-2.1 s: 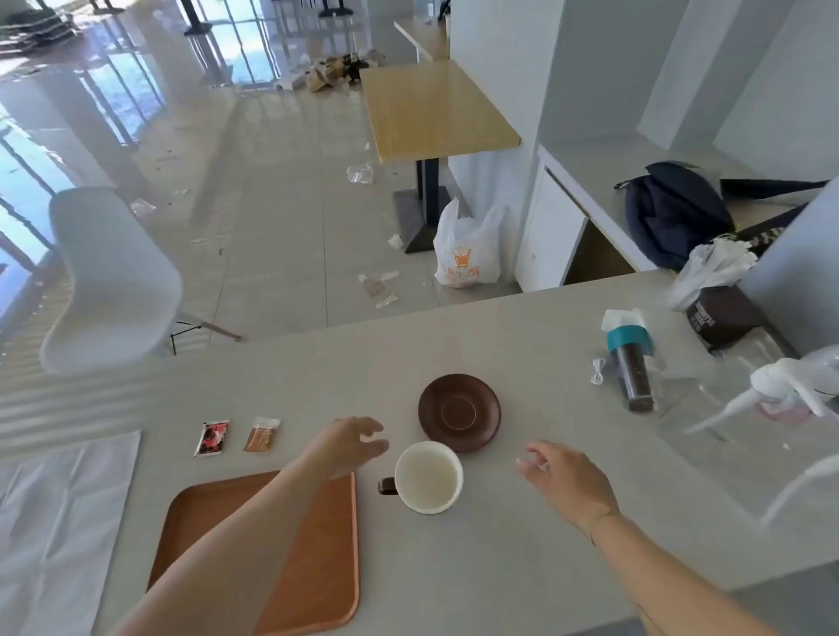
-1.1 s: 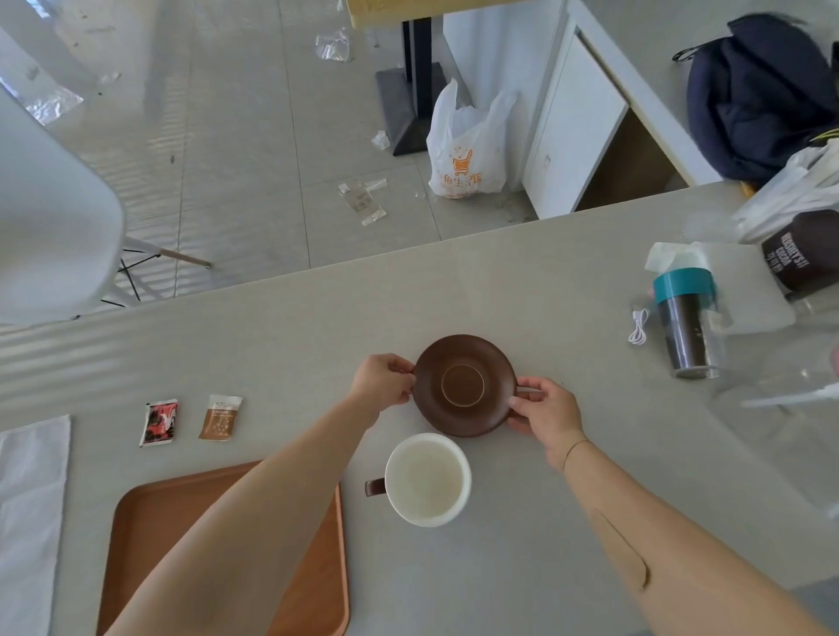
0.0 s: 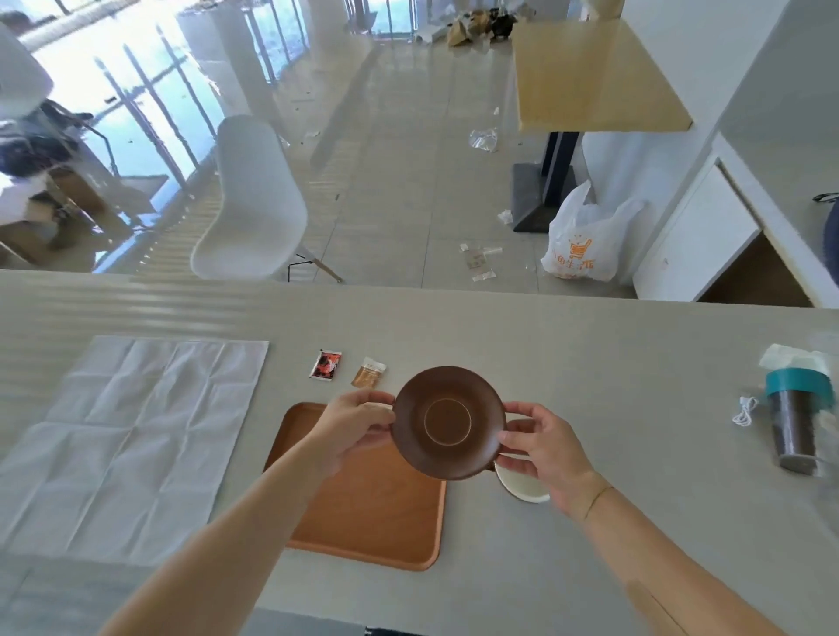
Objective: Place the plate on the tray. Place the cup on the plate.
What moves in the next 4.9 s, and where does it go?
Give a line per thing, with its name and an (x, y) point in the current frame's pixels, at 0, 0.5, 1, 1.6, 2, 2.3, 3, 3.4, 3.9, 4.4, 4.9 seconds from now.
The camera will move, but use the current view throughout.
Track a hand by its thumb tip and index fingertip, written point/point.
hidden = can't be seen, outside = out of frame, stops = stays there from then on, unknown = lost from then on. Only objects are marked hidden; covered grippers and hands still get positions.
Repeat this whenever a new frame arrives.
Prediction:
brown saucer plate: (448, 422) (384, 469) (393, 495) stops
brown cup with white interior: (524, 480) (524, 480) (524, 480) (524, 480) (524, 480) (524, 480) (527, 463) (527, 464) (475, 452) (388, 479) (389, 479)
left hand: (389, 419)/(393, 407) (334, 464)/(339, 449) (345, 488)/(347, 474) (346, 481)/(348, 467) (345, 475)/(347, 464) (384, 460)/(389, 456) (482, 464)/(484, 453) (485, 459)/(482, 459) (429, 461)/(431, 466) (346, 488)/(346, 496) (348, 483)/(350, 487)
right hand: (494, 437)/(496, 411) (428, 489)/(432, 461) (437, 517)/(436, 486) (437, 506)/(441, 475) (447, 501)/(443, 485) (490, 532)/(486, 513) (550, 511)/(567, 466) (562, 550)/(579, 496) (506, 534)/(539, 480) (451, 527)/(492, 480) (453, 526)/(493, 483)

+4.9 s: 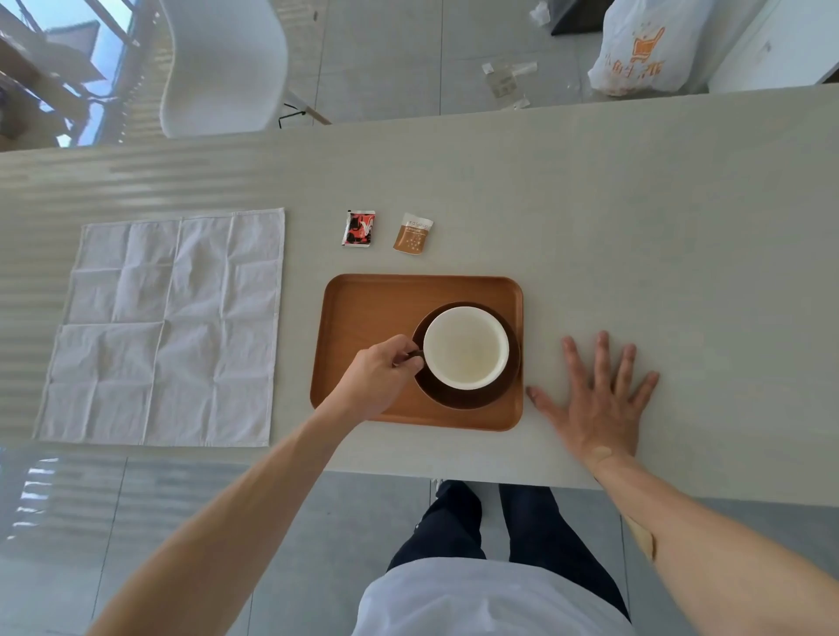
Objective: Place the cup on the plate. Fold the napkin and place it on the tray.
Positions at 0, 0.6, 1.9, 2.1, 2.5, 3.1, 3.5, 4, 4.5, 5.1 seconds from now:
left hand: (417, 355)/(421, 359) (414, 352)/(421, 350) (417, 362)/(420, 347) (416, 364)/(415, 341) (381, 410)/(376, 394) (203, 586)/(200, 560) outside outside/(6, 597) (22, 496)/(31, 474) (58, 456)/(66, 417)
right hand: (535, 386)/(578, 339) (535, 385)/(577, 339) (535, 386)/(577, 339) (533, 386)/(575, 338) (563, 419)/(562, 379) (341, 520)/(339, 487) (148, 602)/(150, 566) (107, 543)/(120, 512) (165, 465)/(172, 432) (229, 485)/(232, 438)

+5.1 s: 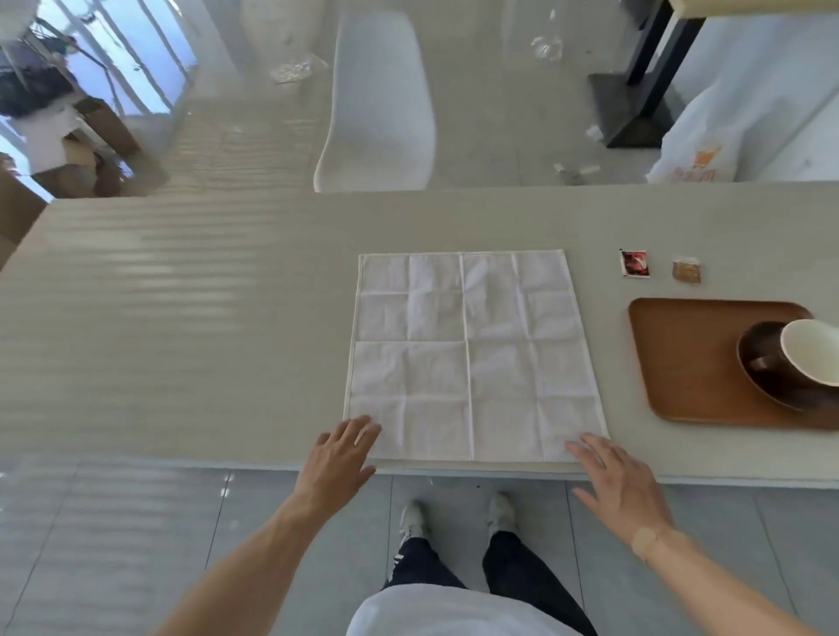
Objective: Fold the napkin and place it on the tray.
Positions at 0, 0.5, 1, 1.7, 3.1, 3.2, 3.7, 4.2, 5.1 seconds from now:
white cloth napkin: (468, 345) (468, 363) (471, 356) (465, 321) stops
left hand: (369, 474)/(375, 432) (348, 472)/(358, 466) (345, 417)/(354, 420) (355, 295)/(358, 298) (442, 308)/(439, 290) (462, 327)/(460, 305) (421, 342)/(409, 316) (394, 328)/(378, 301) (385, 289)/(374, 264)
right hand: (581, 497)/(574, 449) (609, 492)/(593, 474) (601, 409)/(595, 408) (575, 290)/(574, 287) (490, 314)/(495, 296) (477, 331)/(481, 310) (515, 340)/(536, 315) (526, 330)/(547, 306) (528, 292)/(543, 271)

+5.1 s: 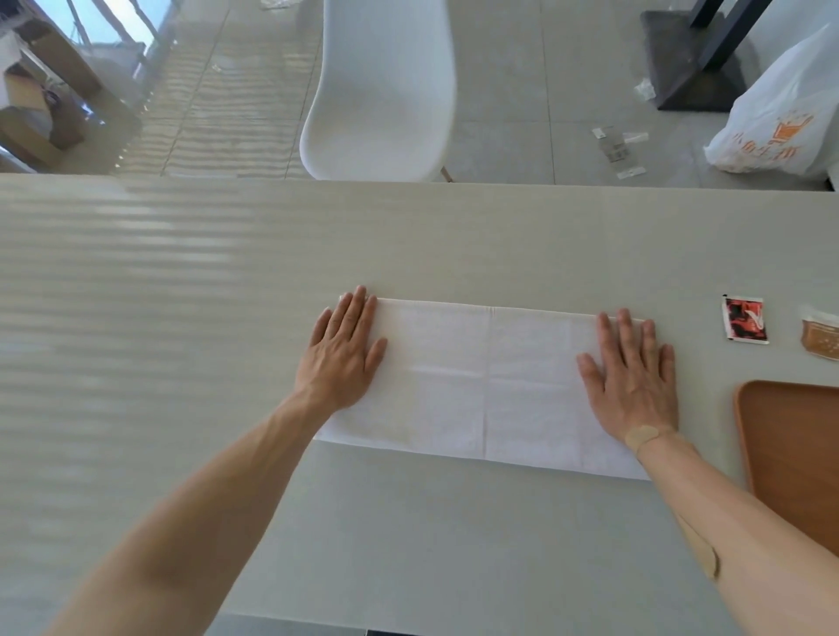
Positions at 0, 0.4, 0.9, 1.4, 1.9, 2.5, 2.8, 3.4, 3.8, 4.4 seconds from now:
white cloth napkin: (488, 383) (488, 383) (489, 384) (429, 387) (471, 405) (493, 397) stops
left hand: (379, 338)/(365, 297) (352, 374)/(308, 342) (357, 374)/(349, 375) (277, 349)/(277, 350) (406, 349)/(401, 349) (563, 405)/(555, 401) (573, 405)/(564, 405) (506, 414)/(507, 376) (469, 403)/(454, 357) (498, 357)/(496, 318)
right hand: (587, 355)/(608, 320) (625, 443)/(650, 406) (624, 460)/(655, 418) (577, 477)/(594, 426) (615, 477)/(631, 431) (609, 477)/(627, 432) (610, 477)/(627, 432) (538, 416)/(534, 378) (521, 412)/(533, 367) (510, 362)/(513, 324)

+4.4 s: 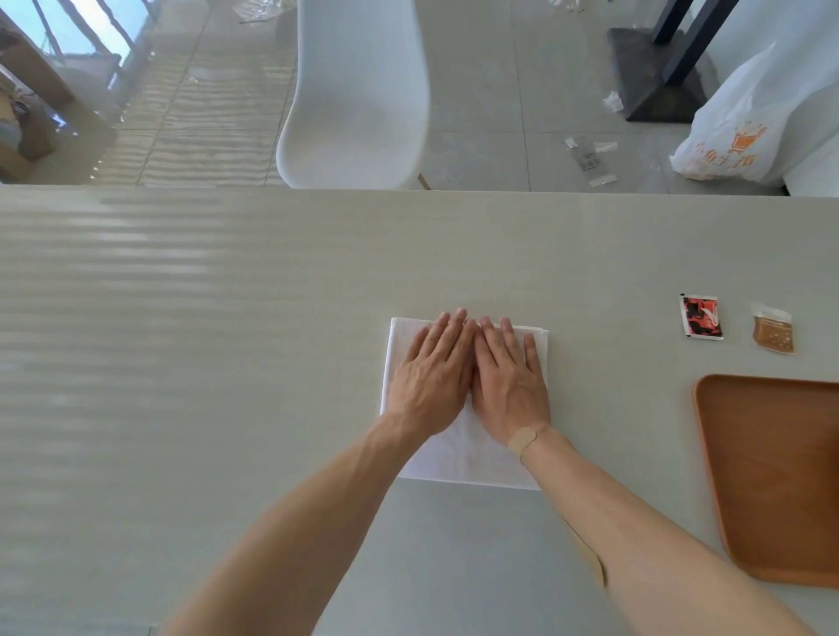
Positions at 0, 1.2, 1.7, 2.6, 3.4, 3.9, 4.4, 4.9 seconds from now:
white cloth napkin: (465, 403) (465, 403) (465, 403) (466, 402) (461, 428) (457, 442) stops
left hand: (467, 359)/(464, 321) (459, 427)/(450, 385) (409, 437)/(398, 387) (420, 341)/(411, 310) (384, 373)/(386, 371) (373, 466)/(379, 460) (378, 478)/(378, 475) (442, 445)/(445, 399)
right hand: (479, 363)/(481, 326) (473, 434)/(487, 393) (525, 442)/(545, 400) (500, 370)/(504, 321) (544, 389)/(533, 380) (532, 495)/(527, 482) (521, 509)/(525, 490) (459, 444)/(470, 400)

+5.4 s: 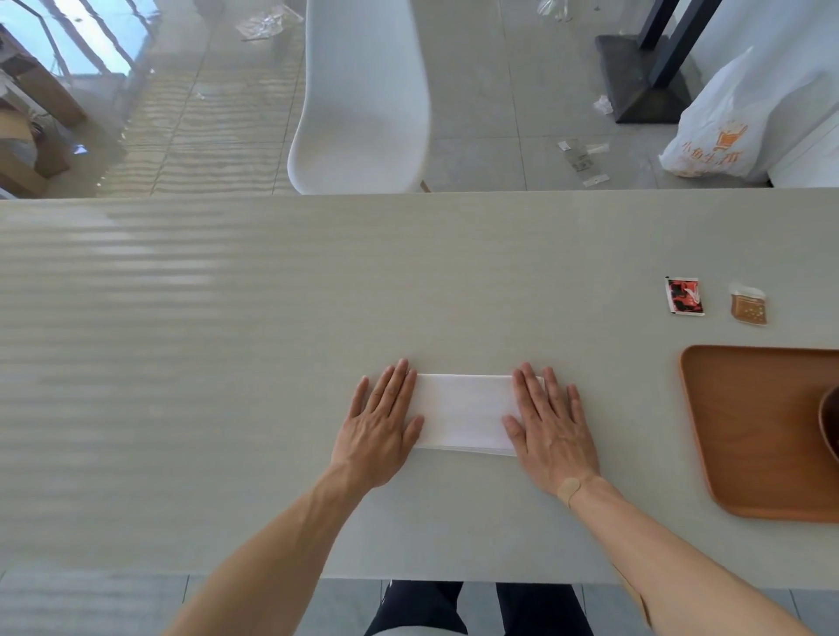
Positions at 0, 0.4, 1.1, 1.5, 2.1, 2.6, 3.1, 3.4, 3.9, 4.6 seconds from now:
white cloth napkin: (465, 413) (465, 413) (465, 413) (465, 413) (467, 424) (495, 432) (500, 426) stops
left hand: (415, 414)/(404, 372) (458, 422)/(458, 384) (413, 422)/(406, 380) (423, 416)/(410, 351) (405, 413)/(395, 404) (466, 416)/(452, 398) (522, 426)/(512, 408) (532, 434)/(515, 412) (480, 416)/(484, 385) (488, 428)/(479, 380)
right hand: (513, 414)/(523, 374) (477, 431)/(477, 392) (514, 429)/(526, 385) (535, 427)/(557, 380) (526, 439)/(553, 401) (582, 464)/(582, 423) (580, 466)/(583, 427) (577, 466)/(584, 425) (507, 423)/(504, 386) (503, 431)/(511, 386)

